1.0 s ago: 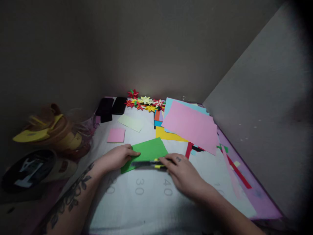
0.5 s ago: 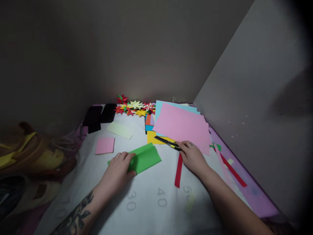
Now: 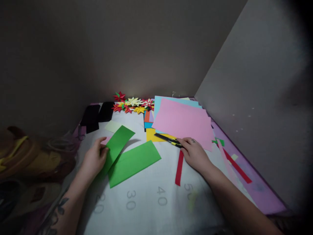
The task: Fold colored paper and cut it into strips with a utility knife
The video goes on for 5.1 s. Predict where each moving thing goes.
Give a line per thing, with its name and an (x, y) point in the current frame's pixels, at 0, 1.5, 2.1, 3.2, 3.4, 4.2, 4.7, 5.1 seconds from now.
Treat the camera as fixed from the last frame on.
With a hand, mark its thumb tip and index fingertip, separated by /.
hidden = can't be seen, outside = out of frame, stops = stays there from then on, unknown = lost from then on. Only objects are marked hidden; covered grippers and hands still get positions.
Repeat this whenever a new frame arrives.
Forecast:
black and yellow utility knife: (174, 142) (182, 148) (187, 141) (186, 143) (187, 141) (173, 148) (172, 148) (171, 150)
folded green paper sheet: (135, 163) (140, 159) (140, 159) (135, 160) (120, 151) (136, 155) stops
green paper strip: (116, 148) (108, 152) stops
left hand: (108, 147)/(107, 138) (132, 162)/(131, 167) (131, 161)/(132, 164) (134, 160)/(130, 160) (122, 154)/(119, 153) (135, 156)/(138, 152) (128, 157)/(136, 154) (128, 158)/(137, 155)
right hand: (183, 146)/(177, 139) (193, 150)/(182, 144) (194, 148)/(187, 138) (194, 149)/(186, 139) (194, 148)/(187, 136) (183, 150)/(174, 143) (182, 151)/(172, 143) (181, 151)/(170, 145)

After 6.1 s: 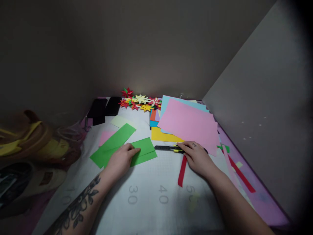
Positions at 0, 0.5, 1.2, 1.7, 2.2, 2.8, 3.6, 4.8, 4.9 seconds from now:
black and yellow utility knife: (177, 149) (170, 148) (167, 148) (168, 150) (168, 150) (168, 151) (167, 152) (167, 155) (167, 155)
folded green paper sheet: (139, 152) (140, 153) (140, 152) (140, 153) (139, 152) (139, 153) (139, 154) (133, 156) (133, 156)
left hand: (132, 153)/(141, 151) (133, 151)/(142, 144) (132, 151)/(141, 142) (133, 150)/(141, 143) (134, 148)/(141, 143) (135, 149)/(141, 143) (135, 148)/(141, 143) (132, 150)/(140, 147) (130, 150)/(139, 147)
right hand: (186, 152)/(176, 144) (174, 149)/(164, 143) (171, 149)/(162, 143) (173, 150)/(163, 144) (174, 151)/(164, 144) (175, 152)/(164, 145) (177, 153)/(164, 146) (175, 157)/(163, 149) (176, 157)/(163, 150)

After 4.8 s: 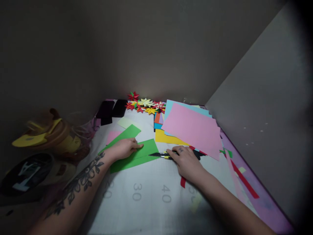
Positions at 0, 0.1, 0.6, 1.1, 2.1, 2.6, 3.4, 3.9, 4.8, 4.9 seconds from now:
black and yellow utility knife: (170, 156) (170, 156) (170, 158) (170, 158) (168, 158) (166, 158) (163, 160) (159, 160) (152, 162) (151, 166)
right hand: (178, 158)/(167, 151) (179, 158)/(167, 151) (179, 163)/(168, 154) (179, 162)/(167, 152) (176, 163)/(165, 153) (176, 163)/(164, 153) (172, 164)/(160, 154) (169, 164)/(157, 155) (162, 168)/(152, 158) (161, 169)/(150, 160)

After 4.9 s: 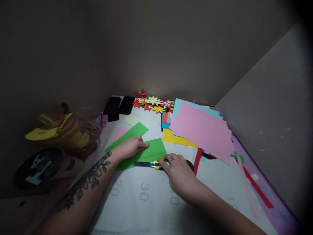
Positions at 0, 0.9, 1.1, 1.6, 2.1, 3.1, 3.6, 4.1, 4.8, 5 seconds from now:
black and yellow utility knife: (158, 165) (168, 163) (168, 163) (160, 163) (155, 162) (150, 162) (147, 163) (144, 164) (176, 148) (183, 143)
left hand: (145, 148)/(149, 148) (138, 151)/(148, 146) (138, 151)/(149, 146) (136, 152)/(146, 150) (132, 152)/(142, 151) (133, 151)/(142, 151) (133, 151)/(142, 151) (133, 151)/(142, 151) (140, 154)/(145, 140) (140, 153)/(145, 138)
right hand: (169, 170)/(157, 160) (180, 169)/(168, 158) (179, 168)/(168, 157) (168, 168)/(159, 157) (162, 167)/(153, 156) (159, 167)/(149, 157) (156, 168)/(146, 158) (152, 171)/(142, 160) (187, 152)/(176, 143) (192, 148)/(183, 139)

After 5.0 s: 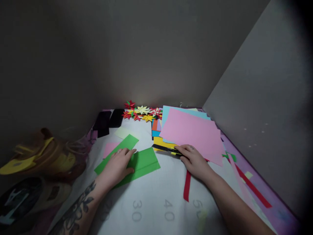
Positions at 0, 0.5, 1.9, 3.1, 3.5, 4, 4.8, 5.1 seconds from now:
black and yellow utility knife: (174, 151) (173, 151) (177, 145) (179, 166) (179, 168) (179, 169) (180, 173) (179, 175)
folded green paper sheet: (139, 164) (139, 171) (135, 164) (149, 163) stops
green paper strip: hidden (133, 162) (114, 155) stops
left hand: (131, 168)/(136, 151) (123, 153)/(129, 145) (130, 176)/(133, 174) (145, 163)/(152, 159) (146, 163)/(152, 160) stops
right hand: (183, 156)/(173, 147) (183, 156)/(174, 147) (186, 152)/(178, 142) (189, 169)/(175, 162) (189, 171)/(175, 163) (190, 174)/(176, 163) (191, 178)/(176, 167) (189, 180)/(175, 169)

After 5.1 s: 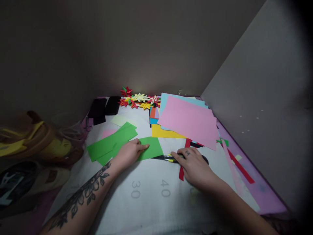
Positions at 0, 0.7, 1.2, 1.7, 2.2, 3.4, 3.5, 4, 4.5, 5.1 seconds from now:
black and yellow utility knife: (175, 159) (168, 160) (164, 163) (156, 163) (150, 164) (166, 137) (175, 128) (177, 129) (183, 133) (183, 133)
folded green paper sheet: (146, 149) (143, 150) (143, 151) (142, 151) (141, 151) (141, 151) (142, 150) (139, 151) (138, 152) (145, 161)
green paper strip: hidden hidden hidden hidden hidden hidden hidden (119, 140) (104, 142) (104, 142)
left hand: (145, 148)/(149, 147) (133, 151)/(141, 150) (133, 153)/(141, 150) (134, 152)/(141, 150) (136, 152)/(141, 151) (135, 152)/(136, 145) (136, 158)/(136, 145) (114, 138)/(117, 137) (131, 148)/(131, 137) (135, 152)/(135, 156)
right hand: (184, 163)/(171, 153) (180, 166)/(166, 155) (174, 168)/(161, 157) (168, 169)/(155, 157) (161, 170)/(150, 159) (176, 142)/(166, 135) (182, 133)/(175, 126) (178, 134)/(174, 126) (157, 172)/(150, 153) (164, 150)/(163, 134)

